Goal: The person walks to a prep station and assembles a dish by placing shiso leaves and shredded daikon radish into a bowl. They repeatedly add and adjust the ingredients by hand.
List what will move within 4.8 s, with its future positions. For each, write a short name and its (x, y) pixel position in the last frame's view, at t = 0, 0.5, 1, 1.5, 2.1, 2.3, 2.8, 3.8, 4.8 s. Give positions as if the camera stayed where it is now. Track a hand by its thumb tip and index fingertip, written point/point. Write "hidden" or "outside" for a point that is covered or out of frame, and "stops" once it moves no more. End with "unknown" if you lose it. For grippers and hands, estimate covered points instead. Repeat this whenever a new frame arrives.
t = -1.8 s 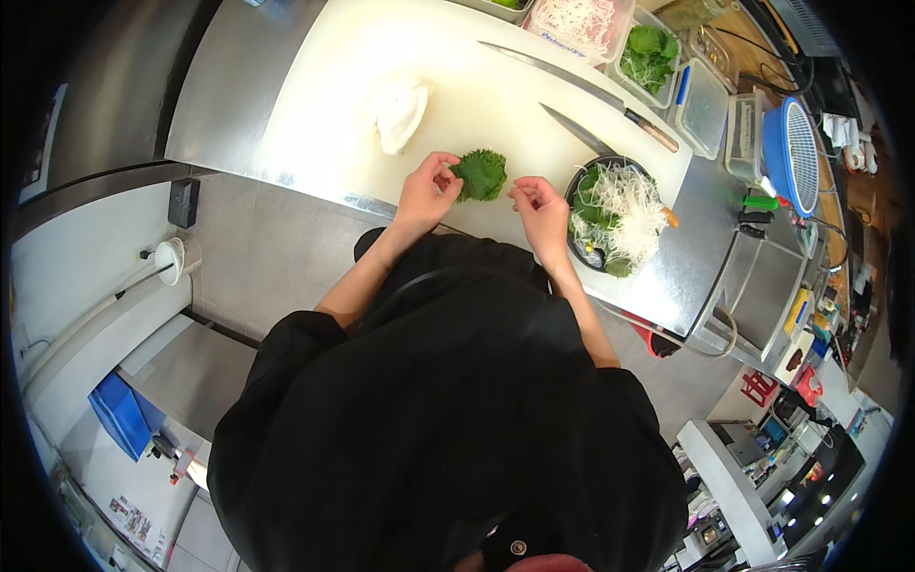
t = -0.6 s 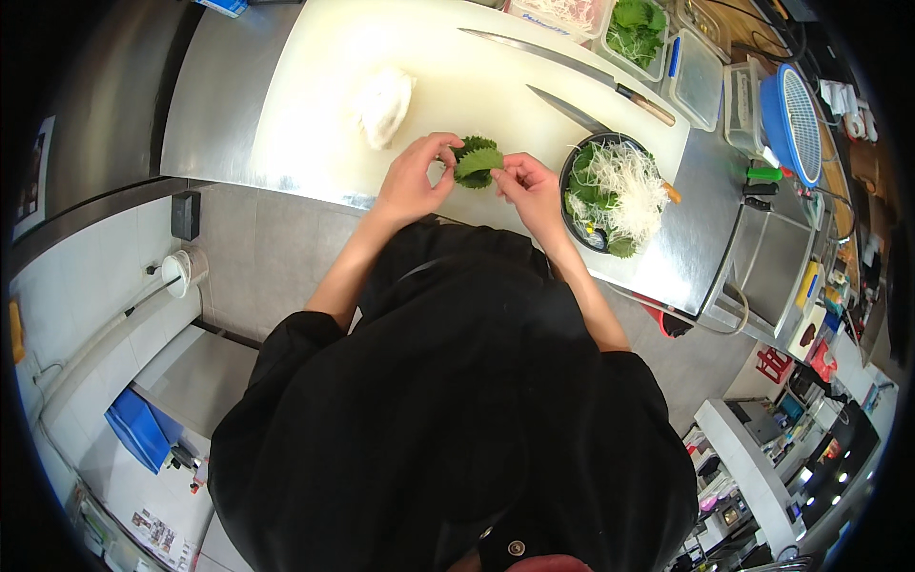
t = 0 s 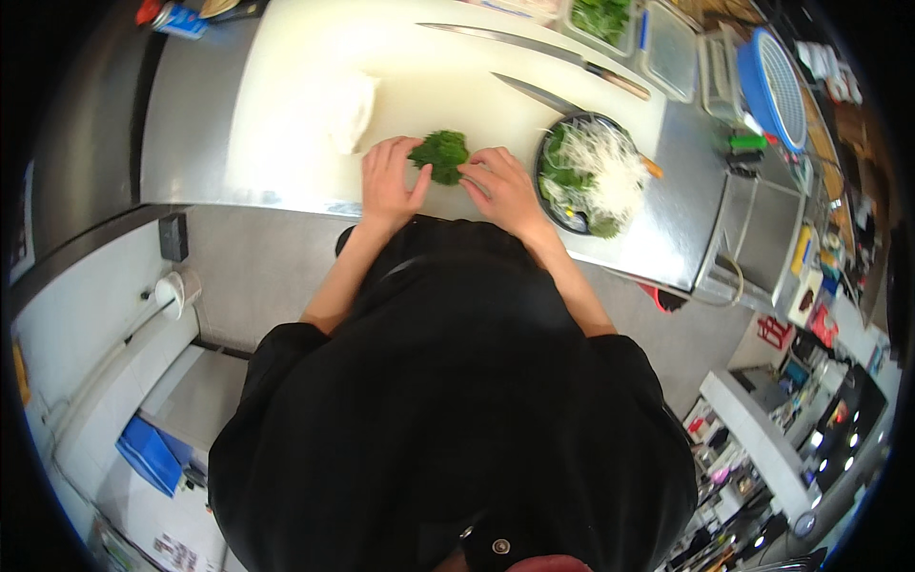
green shiso leaf: (603, 226) (603, 226) (608, 231) (441, 154) hidden hidden hidden hidden hidden
green shiso leaf: hidden hidden hidden hidden hidden (560, 172) (581, 182) (408, 168) (443, 160)
green shiso leaf: hidden hidden hidden hidden hidden hidden hidden (588, 189) (526, 190)
left hand: (424, 166)/(416, 139) (425, 158)/(406, 124) (466, 164)/(464, 143) (394, 152)/(397, 146) (424, 162)/(415, 143) (441, 161)/(436, 142) (557, 181)/(573, 178) (401, 159)/(400, 150) (439, 179)/(461, 157)
right hand: (468, 183)/(465, 171) (600, 238)/(594, 244) (598, 239)/(603, 249) (457, 177)/(464, 175) (561, 217)/(562, 210) (576, 193)/(579, 183) (621, 206)/(623, 202) (606, 188)/(611, 188) (542, 187)/(542, 173)

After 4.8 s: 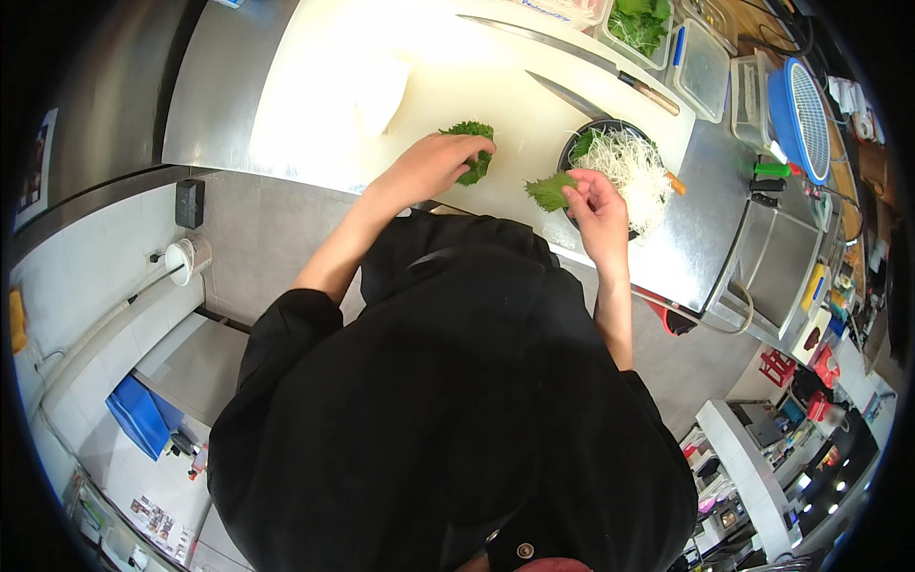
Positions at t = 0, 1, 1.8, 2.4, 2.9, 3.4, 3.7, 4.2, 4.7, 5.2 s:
stack of green shiso leaves: (469, 149) (473, 147) (643, 35) (649, 33) hidden hidden hidden hidden hidden hidden
clump of shredded white daikon: (632, 176) (632, 176) (632, 176) (632, 176) (622, 169) (643, 195) (644, 200) (644, 208) (663, 222) (673, 213)
left hand: (465, 169)/(489, 150) (475, 153)/(449, 111) (634, 36)/(633, 13) (506, 135)/(510, 106) (486, 151)/(482, 112) (476, 145)/(479, 125) (586, 173)/(593, 164) (607, 171)/(605, 161) (646, 193)/(658, 181) (594, 181)/(597, 176)
right hand: (566, 190)/(568, 175) (538, 207)/(538, 202) (620, 261)/(621, 255) (635, 246)/(654, 239) (624, 191)/(645, 171) (654, 211)/(668, 187) unknown

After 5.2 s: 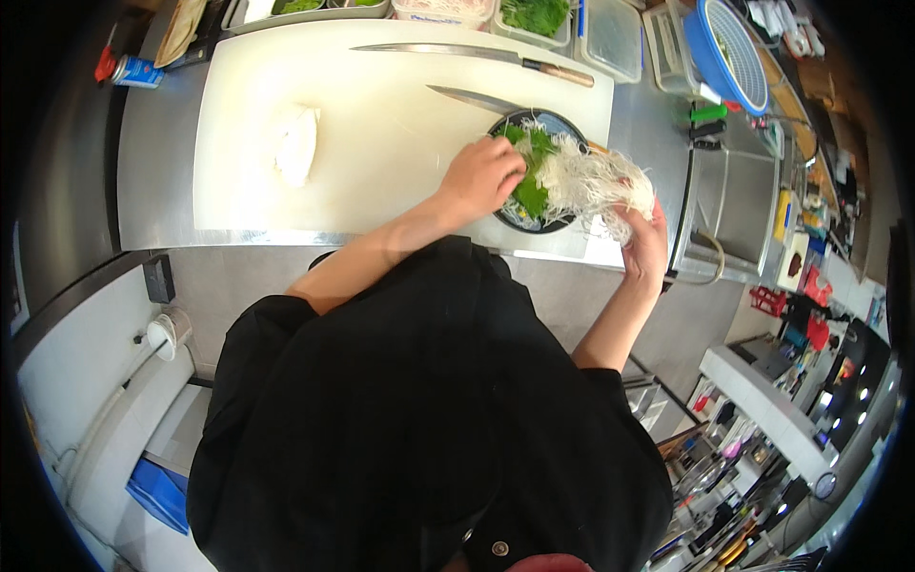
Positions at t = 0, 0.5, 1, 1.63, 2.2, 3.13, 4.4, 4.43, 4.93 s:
clump of shredded white daikon: (603, 187) (612, 175) (610, 200) (632, 150) outside outside hidden hidden hidden
green shiso leaf: hidden hidden hidden hidden hidden hidden (396, 193) (390, 194) (381, 180)
left hand: (518, 176)/(519, 170) (558, 178)/(561, 161) (540, 179)/(537, 172) (545, 182)/(549, 157) (549, 198)/(561, 173) (546, 158)/(556, 141) (396, 182)/(404, 176) (389, 181)/(396, 176) (389, 177)/(398, 156)
right hand: (615, 206)/(625, 177) (641, 199)/(640, 161) (631, 226)/(627, 193) (651, 157)/(638, 120) outside (538, 213)/(546, 195) (518, 230)/(516, 230) (525, 229)/(523, 233) (542, 216)/(541, 222)

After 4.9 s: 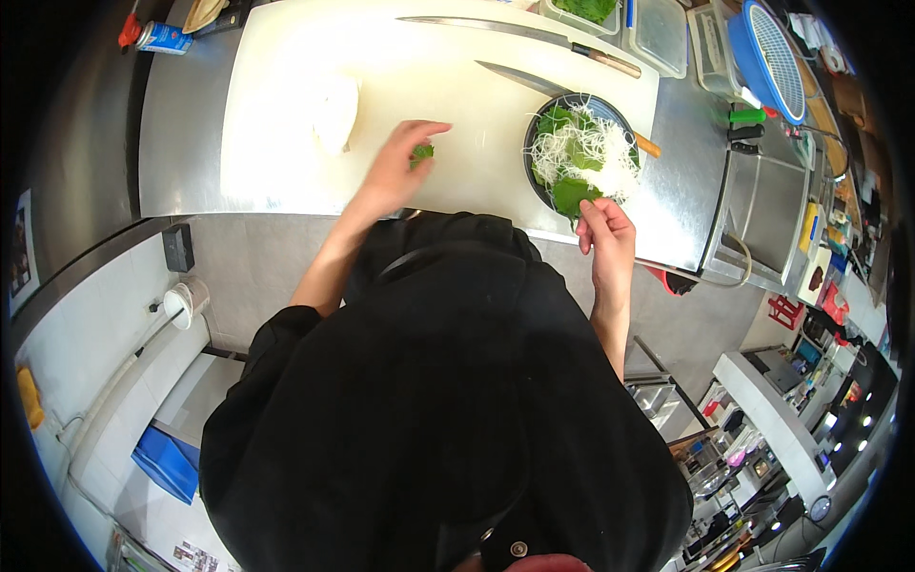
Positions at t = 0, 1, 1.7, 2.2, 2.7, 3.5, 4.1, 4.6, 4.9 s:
green shiso leaf: (573, 197) (409, 164) hidden hidden hidden hidden hidden hidden hidden
green shiso leaf: hidden (581, 149) (606, 153) (477, 151) (416, 158) hidden hidden hidden hidden
stack of green shiso leaves: hidden hidden (419, 158) (413, 159) (409, 161) (410, 152) (417, 157) (418, 155) (422, 182)
left hand: (431, 150)/(441, 129) (391, 173)/(411, 151) (410, 155)/(419, 137) (404, 155)/(399, 136) (397, 153)/(391, 141) (406, 153)/(396, 151) (401, 155)/(394, 141) (416, 155)/(405, 136) (427, 189)/(419, 156)
right hand: (585, 201)/(584, 206) (592, 164)/(595, 158) (627, 164)/(629, 157) (498, 156)/(503, 151) (433, 157)/(438, 157) (433, 156)/(443, 158) (452, 174)/(451, 168) (437, 146)/(442, 137) (439, 180)/(436, 155)

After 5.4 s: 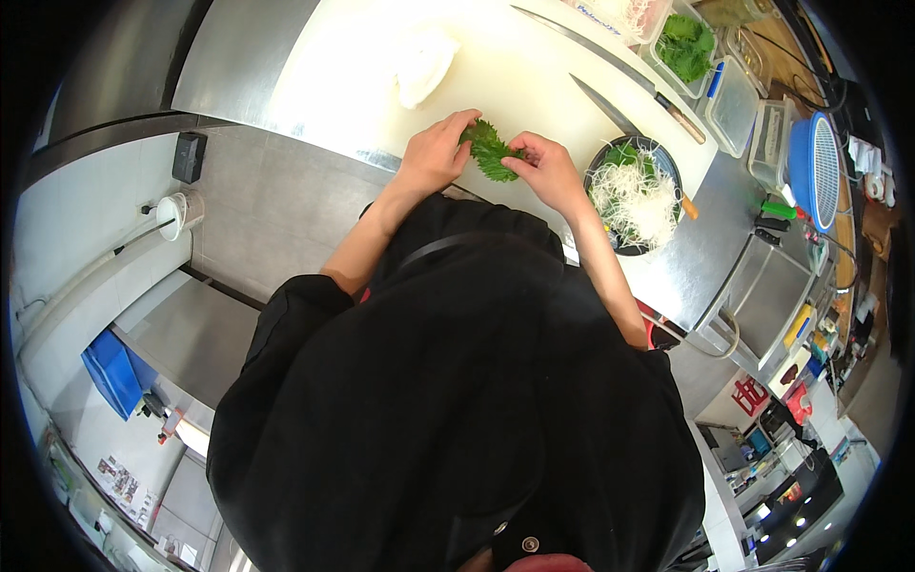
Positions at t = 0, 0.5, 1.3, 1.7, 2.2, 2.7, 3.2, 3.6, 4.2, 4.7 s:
stack of green shiso leaves: (492, 153) (489, 126) (470, 129) (479, 132) stops
green shiso leaf: hidden hidden hidden hidden (647, 165) (660, 174) (667, 204) (589, 201) (404, 129) (472, 130)
left hand: (468, 145)/(478, 115) (464, 129)/(469, 89) (439, 129)/(442, 101) (427, 129)/(432, 103) (529, 156)/(540, 144) (568, 189)/(576, 182) (559, 182)/(567, 175) (583, 212)/(604, 167) (408, 136)/(421, 126) (474, 131)/(474, 113)
right hand: (503, 159)/(509, 155) (502, 118)/(491, 112) (477, 129)/(483, 118) (620, 150)/(619, 147) (668, 187)/(667, 189) (655, 168)/(663, 166) (671, 205)/(677, 204) (592, 200)/(595, 189) (624, 149)/(621, 138) (630, 152)/(631, 147)

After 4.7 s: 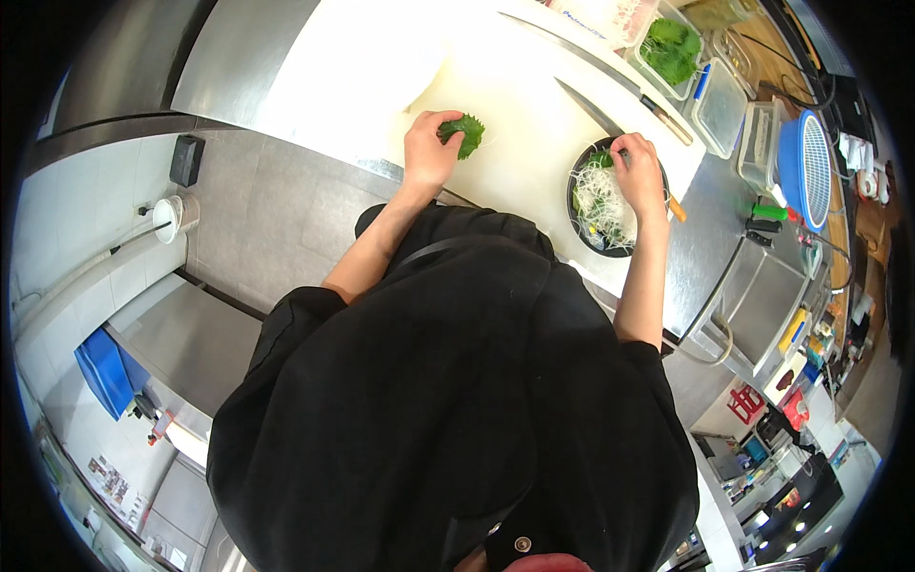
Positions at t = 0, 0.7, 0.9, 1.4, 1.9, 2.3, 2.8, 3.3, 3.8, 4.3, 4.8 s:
green shiso leaf: (606, 157) (632, 168) (629, 167) (502, 141) (455, 135) hidden hidden hidden hidden hidden hidden
green shiso leaf: hidden hidden hidden hidden hidden hidden hidden (651, 208) (628, 198) (639, 207) (601, 182)
left hand: (460, 135)/(460, 117) (470, 141)/(462, 111) (574, 176)/(573, 145) (493, 142)/(489, 128) (444, 137)/(450, 124) (429, 139)/(427, 124) (485, 147)/(489, 135) (552, 193)/(559, 176) (618, 197)/(621, 189) (609, 215)/(617, 174) (601, 185)/(602, 170)
right hand: (615, 154)/(616, 148) (645, 173)/(646, 172) (642, 181)/(645, 179) (641, 202)/(648, 192) (630, 198)/(640, 194) (600, 212)/(608, 205) (616, 211)/(623, 210) (659, 212)/(656, 212) (645, 206)/(637, 206) (654, 210)/(645, 213) (610, 195)/(625, 187)

